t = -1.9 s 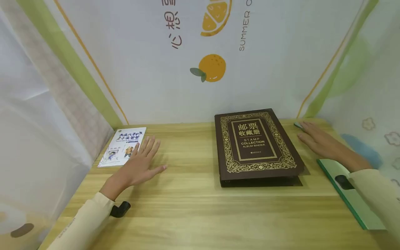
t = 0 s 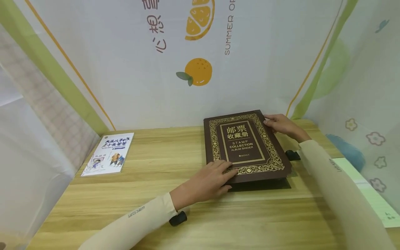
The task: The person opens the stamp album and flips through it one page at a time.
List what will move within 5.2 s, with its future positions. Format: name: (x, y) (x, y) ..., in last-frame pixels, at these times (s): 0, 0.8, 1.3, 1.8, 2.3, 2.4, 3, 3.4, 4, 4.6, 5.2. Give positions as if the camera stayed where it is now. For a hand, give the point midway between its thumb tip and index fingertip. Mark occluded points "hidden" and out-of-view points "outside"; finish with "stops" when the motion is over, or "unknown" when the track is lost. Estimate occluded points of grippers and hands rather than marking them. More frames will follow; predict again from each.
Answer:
brown stamp album cover: (244, 145) (242, 141) (241, 137) (239, 137) (233, 133) (232, 132) (223, 123) (220, 117) (215, 116) (204, 127) (194, 131)
left hand: (235, 180) (231, 178) (228, 178) (226, 178) (221, 177) (220, 177) (240, 146) (255, 131) (242, 130) (218, 129) (195, 128)
right hand: (264, 117) (263, 109) (261, 104) (258, 100) (251, 90) (249, 89) (235, 81) (231, 79) (232, 85) (248, 117) (250, 136)

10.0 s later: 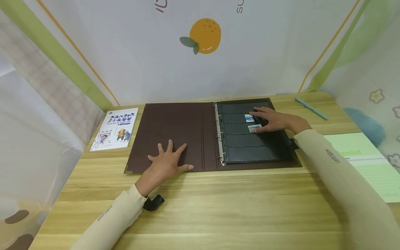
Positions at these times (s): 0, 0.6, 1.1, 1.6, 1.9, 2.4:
left hand: (188, 156) (188, 156) (209, 157) (211, 160) stops
right hand: (253, 122) (253, 120) (264, 109) (264, 112) (263, 107) (271, 91)

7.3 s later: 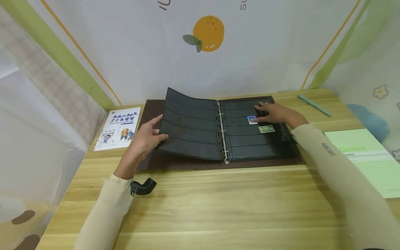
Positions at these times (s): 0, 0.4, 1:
left hand: (164, 124) (166, 131) (187, 142)

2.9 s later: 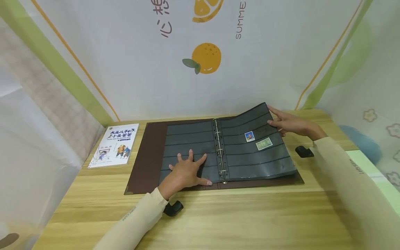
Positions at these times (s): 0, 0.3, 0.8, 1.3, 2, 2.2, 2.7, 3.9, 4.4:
black album page with blue and green stamps: (254, 144) (254, 139) (245, 130) (233, 126) (222, 127) (220, 127) (216, 125) (201, 130) (191, 137)
right hand: (268, 111) (266, 99) (248, 84) (230, 79) (215, 80) (212, 80) (210, 79) (250, 128) (250, 128)

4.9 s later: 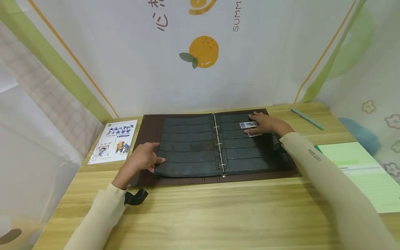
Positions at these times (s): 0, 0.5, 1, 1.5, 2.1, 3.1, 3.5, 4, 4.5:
black album page with pale rectangular stamps: (252, 142) (252, 142) (252, 142) (252, 142) (252, 141) (252, 141) (253, 135) (233, 122) (212, 118)
left hand: (161, 151) (198, 153) unknown
right hand: (248, 123) (249, 123) (258, 121) (256, 119) (257, 115) (262, 109) (264, 96) (234, 70) (209, 68)

